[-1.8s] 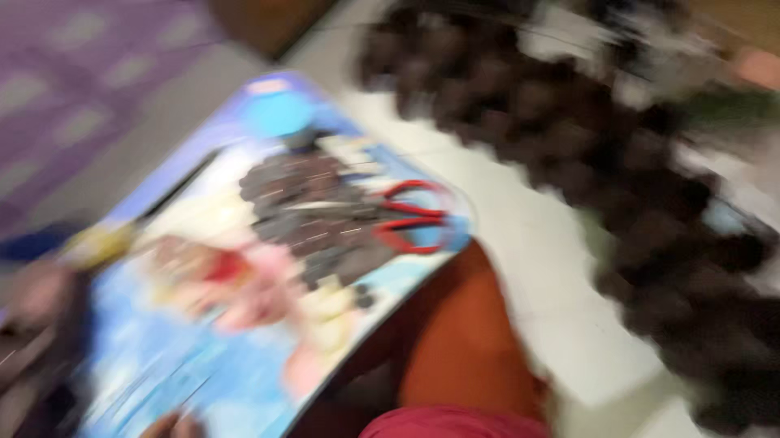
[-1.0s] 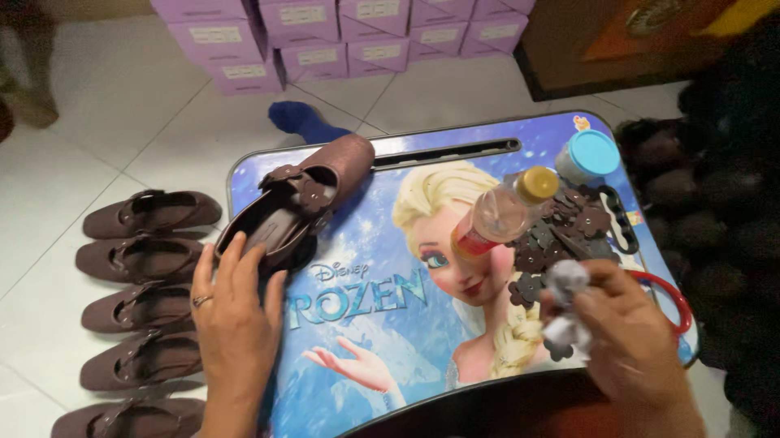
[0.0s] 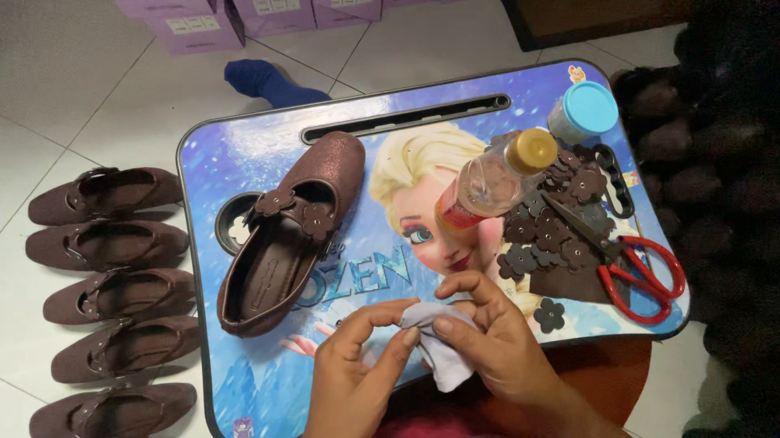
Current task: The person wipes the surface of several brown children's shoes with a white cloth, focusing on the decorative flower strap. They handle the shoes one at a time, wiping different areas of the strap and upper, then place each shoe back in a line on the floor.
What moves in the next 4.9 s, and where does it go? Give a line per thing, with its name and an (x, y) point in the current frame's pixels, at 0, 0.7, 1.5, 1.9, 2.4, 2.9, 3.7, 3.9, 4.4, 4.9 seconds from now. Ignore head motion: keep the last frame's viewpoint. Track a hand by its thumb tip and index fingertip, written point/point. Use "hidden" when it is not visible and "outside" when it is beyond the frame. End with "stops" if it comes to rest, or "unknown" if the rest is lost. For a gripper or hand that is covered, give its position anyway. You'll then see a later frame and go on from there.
brown child's shoe with flower strap: (292, 234) (292, 234) (292, 234) (292, 234) (292, 234) (292, 234) (292, 234) (292, 234) (292, 234) (298, 218)
small white cloth: (440, 342) (417, 331) (472, 335) (480, 318) (516, 283) (519, 305) (658, 158) (560, 142) (558, 140) (614, 197)
plastic bottle with gold cap and red label: (492, 183) (492, 183) (492, 183) (492, 183) (492, 183) (492, 183) (492, 183) (492, 183) (492, 185) (545, 192)
left hand: (415, 337)/(410, 319) (408, 336)/(405, 310) (412, 357)/(409, 335) (414, 341)/(411, 324) (445, 327)/(444, 309) (457, 349)/(453, 337) (412, 347)/(405, 334) (402, 340)/(395, 326) (393, 342)/(387, 326) (316, 273)/(300, 251)
right hand: (445, 323)/(437, 301) (435, 347)/(427, 333) (486, 320)/(475, 319) (486, 299)/(477, 302) (527, 263)/(512, 265) (541, 291)/(519, 282) (614, 148)/(624, 127) (555, 153)/(563, 126) (523, 165)/(562, 135) (638, 152)/(638, 152)

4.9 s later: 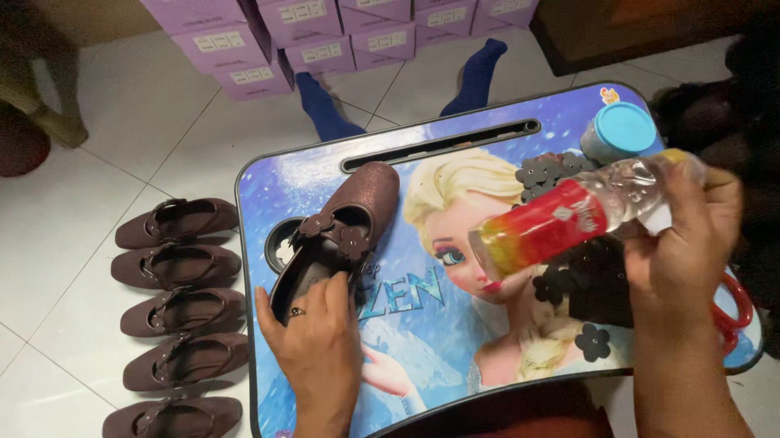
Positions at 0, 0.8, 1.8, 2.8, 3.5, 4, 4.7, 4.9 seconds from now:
brown child's shoe with flower strap: (338, 241) (375, 370) (359, 368) (402, 399) (355, 344) (356, 350) (358, 366) (360, 366)
small white cloth: (661, 217) (607, 230) (488, 334) (476, 387) (450, 302) (444, 331) (418, 371) (423, 376)
plastic bottle with gold cap and red label: (583, 213) (509, 209) stops
left hand: (353, 294)/(339, 272) (354, 437)/(344, 412) outside/(239, 436) outside (327, 435)/(317, 406) (397, 377)/(402, 359) (410, 398)/(400, 385) (411, 400)/(403, 384)
right hand: (683, 170)/(684, 170) (580, 234)/(582, 216) (479, 328)/(469, 309) (475, 386)/(461, 365) (441, 303)/(433, 285) (442, 335)/(433, 314) (414, 378)/(410, 360) (417, 382)/(411, 364)

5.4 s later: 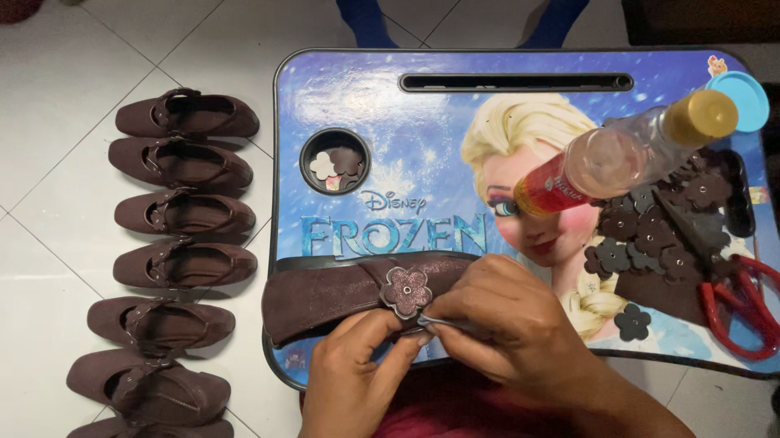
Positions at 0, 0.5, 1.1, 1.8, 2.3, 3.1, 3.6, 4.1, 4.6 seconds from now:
brown child's shoe with flower strap: (378, 296) (379, 295) (416, 266) (413, 268) (407, 269) (395, 270) (388, 279) stops
small white cloth: (441, 324) (442, 319) (488, 301) (473, 315) (440, 315) (452, 310) (451, 305) (447, 304) (455, 315)
left hand: (421, 337)/(412, 325) (431, 334)/(417, 322) (431, 286)/(437, 281) (429, 283)/(437, 274) (420, 288)/(424, 279) (401, 288)/(403, 269) (392, 298)/(391, 269) (395, 306)/(389, 275) (396, 306)/(391, 277)
right hand: (441, 333)/(441, 316) (447, 326)/(444, 303) (479, 306)/(485, 282) (457, 315)/(466, 299) (439, 317)/(447, 304) (442, 308)/(448, 293) (440, 303)/(440, 290) (438, 306)/(437, 293) (445, 315)/(445, 300)

